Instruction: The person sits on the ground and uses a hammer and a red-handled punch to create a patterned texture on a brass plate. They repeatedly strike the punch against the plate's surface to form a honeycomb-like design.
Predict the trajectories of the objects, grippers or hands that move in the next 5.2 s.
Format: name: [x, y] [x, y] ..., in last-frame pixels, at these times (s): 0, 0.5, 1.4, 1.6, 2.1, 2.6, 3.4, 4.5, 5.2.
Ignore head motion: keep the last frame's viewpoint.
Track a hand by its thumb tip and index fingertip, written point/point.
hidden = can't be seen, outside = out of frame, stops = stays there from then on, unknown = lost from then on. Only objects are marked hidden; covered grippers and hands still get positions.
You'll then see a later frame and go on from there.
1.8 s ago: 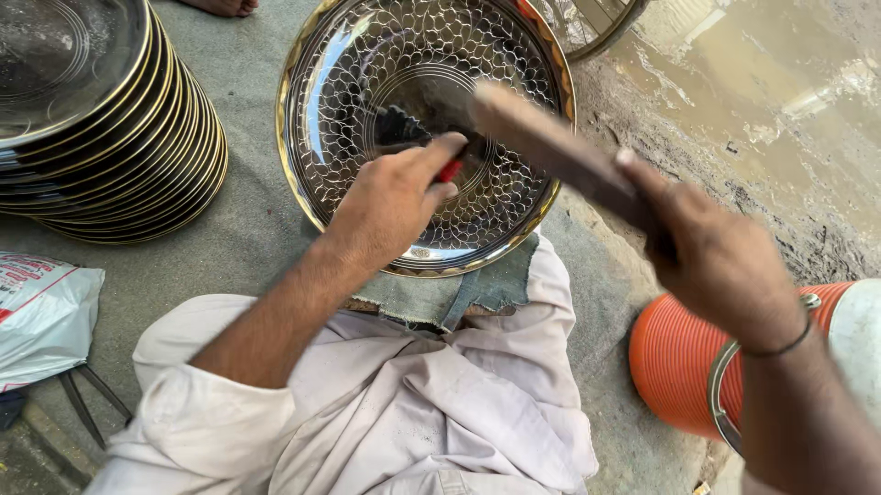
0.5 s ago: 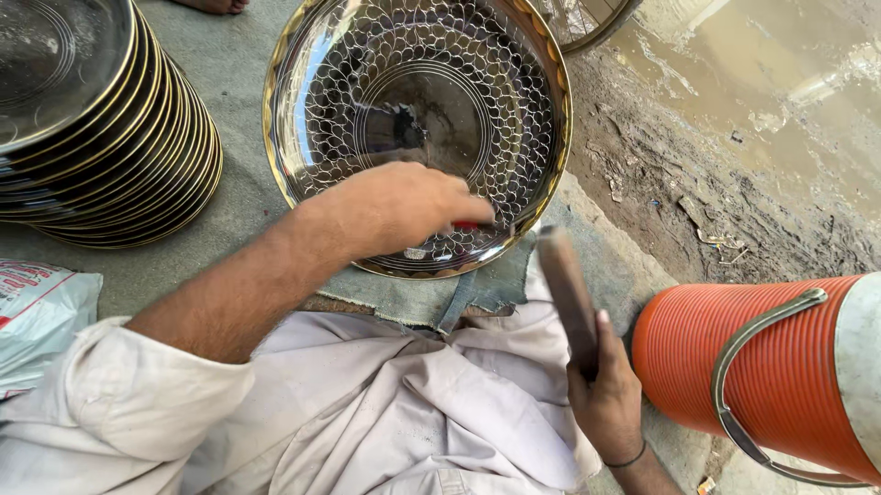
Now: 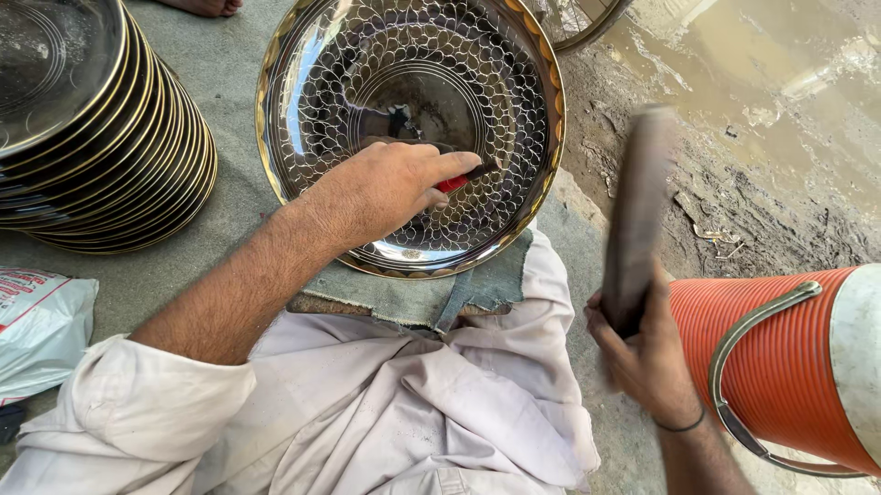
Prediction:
red-handled punch: [460, 180] [390, 158] [464, 206] [461, 231] [435, 166] [392, 160] [433, 198] [403, 185] [355, 195]
wooden mallet stick: [633, 227] [514, 128] [561, 277] [557, 304] [590, 244] [521, 118] [649, 233] [525, 195] [516, 121]
honeycomb-patterned brass plate: [410, 127] [412, 126] [416, 125] [411, 125] [415, 124] [410, 129] [415, 135] [416, 145] [424, 140]
left hand: [447, 204]/[475, 156] [410, 185]/[388, 148] [443, 230]/[478, 193] [439, 243]/[484, 223] [430, 197]/[441, 138] [410, 185]/[391, 130] [429, 224]/[441, 173] [406, 213]/[403, 159] [377, 212]/[348, 173]
right hand: [594, 321]/[631, 256] [633, 191]/[581, 107] [576, 356]/[615, 286] [559, 365]/[606, 312] [579, 322]/[627, 260] [606, 193]/[570, 84] [599, 309]/[655, 230] [596, 251]/[557, 177] [531, 208]/[556, 124]

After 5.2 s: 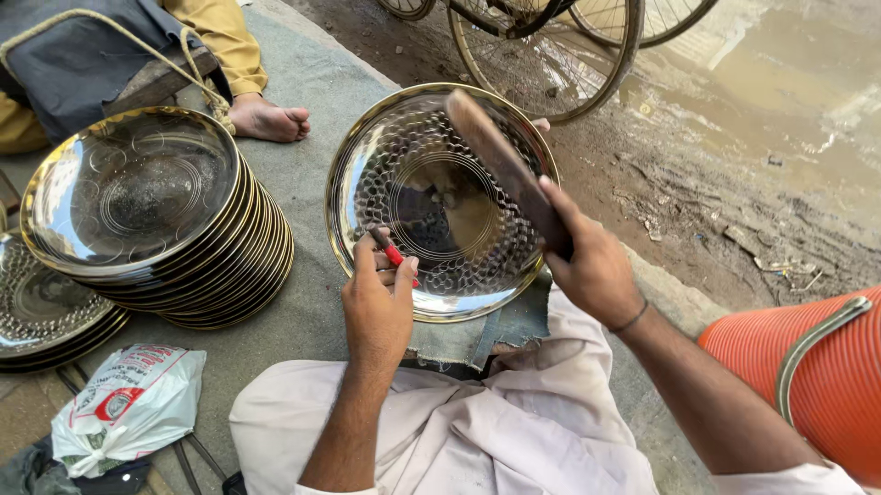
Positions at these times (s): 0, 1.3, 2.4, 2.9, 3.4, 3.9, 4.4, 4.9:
red-handled punch: [392, 253] [468, 243] [419, 250] [483, 256] [493, 281] [427, 256] [461, 243] [502, 297]
wooden mallet stick: [512, 176] [568, 228] [475, 163] [585, 223] [573, 325] [509, 137] [553, 193] [605, 358]
left hand: [411, 264]/[386, 236] [479, 259]/[472, 211] [436, 266]/[409, 232] [484, 276]/[490, 234] [474, 296]/[498, 267] [448, 267]/[420, 245] [474, 266]/[459, 225] [487, 309]/[518, 288]
right hand: [539, 243]/[544, 173] [649, 264]/[596, 214] [530, 212]/[499, 133] [628, 320]/[625, 217] [605, 396]/[607, 330] [567, 222]/[570, 132] [611, 254]/[574, 183] [607, 407]/[641, 351]

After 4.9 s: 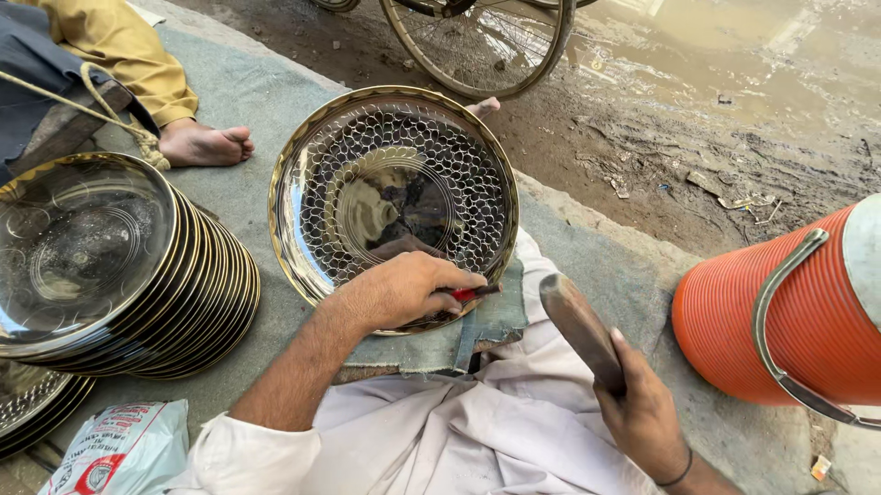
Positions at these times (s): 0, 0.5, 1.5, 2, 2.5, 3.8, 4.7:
red-handled punch: [471, 294] [476, 278] [437, 253] [409, 251] [469, 268] [424, 245] [449, 245]
wooden mallet stick: [585, 334] [611, 300] [536, 242] [510, 175] [570, 281] [515, 151] [545, 218]
left hand: [458, 310]/[486, 282] [471, 297]/[498, 260] [444, 275]/[431, 231] [430, 264]/[404, 234] [472, 290]/[481, 246] [437, 267]/[420, 227] [453, 270]/[446, 227]
right hand: [595, 382]/[618, 323] [602, 364]/[635, 301] [605, 293]/[564, 223] [577, 183]/[485, 149] [623, 346]/[600, 264] [567, 234]/[536, 150] [609, 264]/[561, 194]

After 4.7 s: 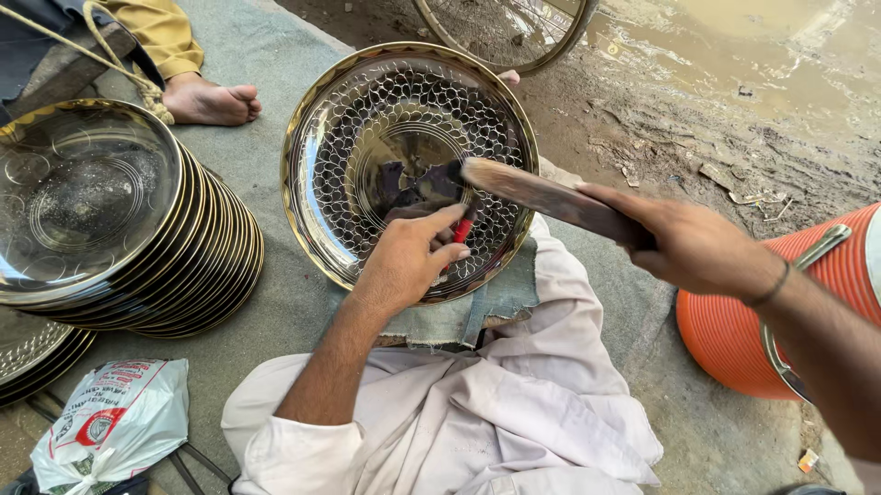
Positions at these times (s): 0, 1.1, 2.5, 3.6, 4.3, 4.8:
red-handled punch: [464, 226] [426, 221] [483, 236] [450, 211] [403, 215] [400, 217]
wooden mallet stick: [564, 205] [504, 144] [624, 236] [535, 122] [476, 125] [462, 132]
left hand: [467, 251]/[462, 207] [443, 240]/[418, 201] [473, 253]/[496, 215] [457, 231]/[452, 181] [423, 229]/[396, 204] [424, 222]/[394, 204]
right hand: [625, 256]/[584, 180] [594, 179]/[515, 129] [626, 296]/[659, 234] [616, 191]/[586, 92] [541, 143]/[459, 88] [545, 135]/[453, 99]

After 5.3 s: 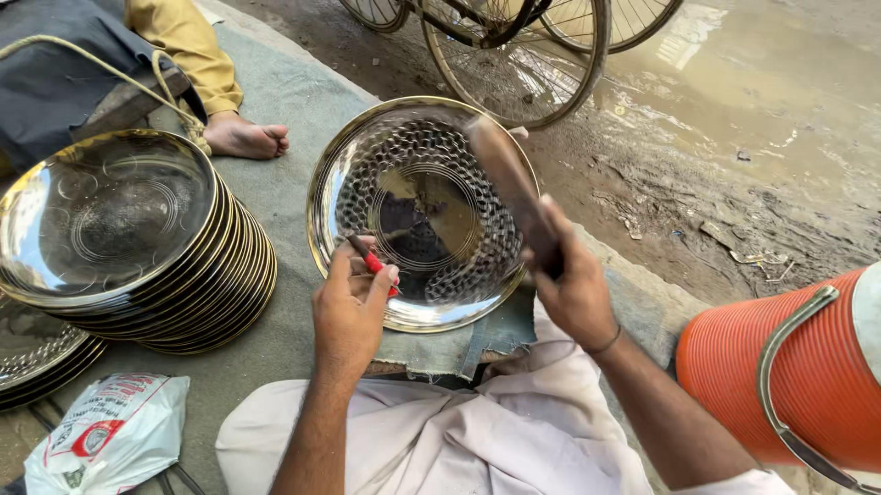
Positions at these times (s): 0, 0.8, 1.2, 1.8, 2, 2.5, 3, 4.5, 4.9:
red-handled punch: [372, 260] [490, 251] [461, 238] [422, 233] [470, 244] [482, 249] [491, 270] [464, 238] [490, 281]
wooden mallet stick: [518, 197] [626, 337] [603, 227] [530, 193] [599, 256] [612, 282] [608, 339] [577, 241] [601, 345]
left hand: [390, 271]/[372, 242] [481, 269]/[509, 233] [462, 256]/[464, 212] [439, 240]/[418, 212] [477, 257]/[486, 210] [476, 267]/[498, 226] [475, 273]/[513, 262] [468, 256]/[466, 209] [472, 282]/[514, 271]
right hand: [523, 261]/[547, 196] [588, 380]/[606, 352] [595, 293]/[603, 230] [596, 264]/[581, 195] [601, 332]/[611, 277] [601, 355]/[622, 305] [591, 395]/[618, 348] [611, 296]/[622, 233] [597, 401]/[623, 347]

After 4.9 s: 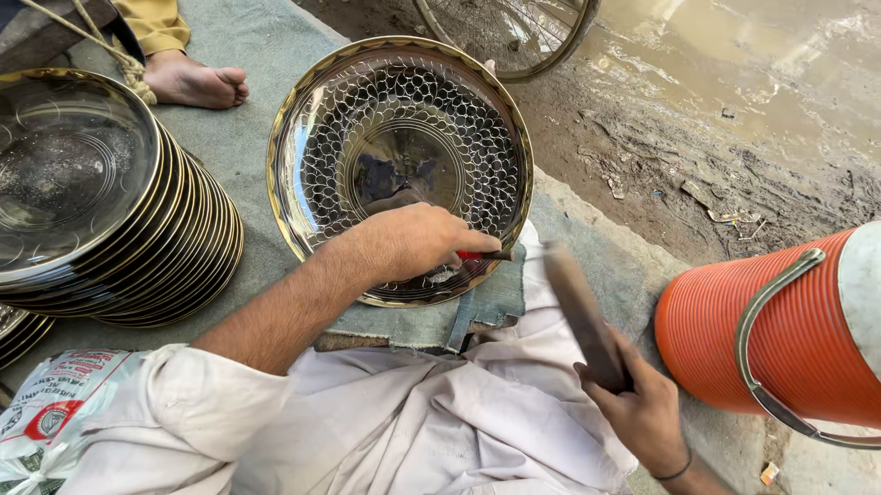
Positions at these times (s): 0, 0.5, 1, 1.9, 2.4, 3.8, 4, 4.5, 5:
red-handled punch: [476, 254] [440, 216] [406, 216] [479, 249] [454, 222] [421, 217] [431, 216] [445, 218] [476, 275]
wooden mallet stick: [586, 319] [547, 188] [453, 93] [566, 282] [600, 267] [537, 154] [548, 154] [497, 168] [550, 307]
left hand: [457, 255]/[502, 244] [445, 234]/[440, 186] [426, 231]/[402, 190] [469, 266]/[503, 236] [454, 245]/[459, 194] [439, 230]/[422, 197] [444, 230]/[425, 191] [453, 232]/[442, 195] [458, 288]/[486, 269]
right hand: [579, 374]/[608, 322] [590, 254]/[584, 186] [547, 183]/[532, 116] [597, 338]/[611, 283] [590, 332]/[609, 306] [542, 159]/[489, 108] [571, 173]/[520, 114] [557, 212]/[530, 138] [567, 367]/[584, 300]

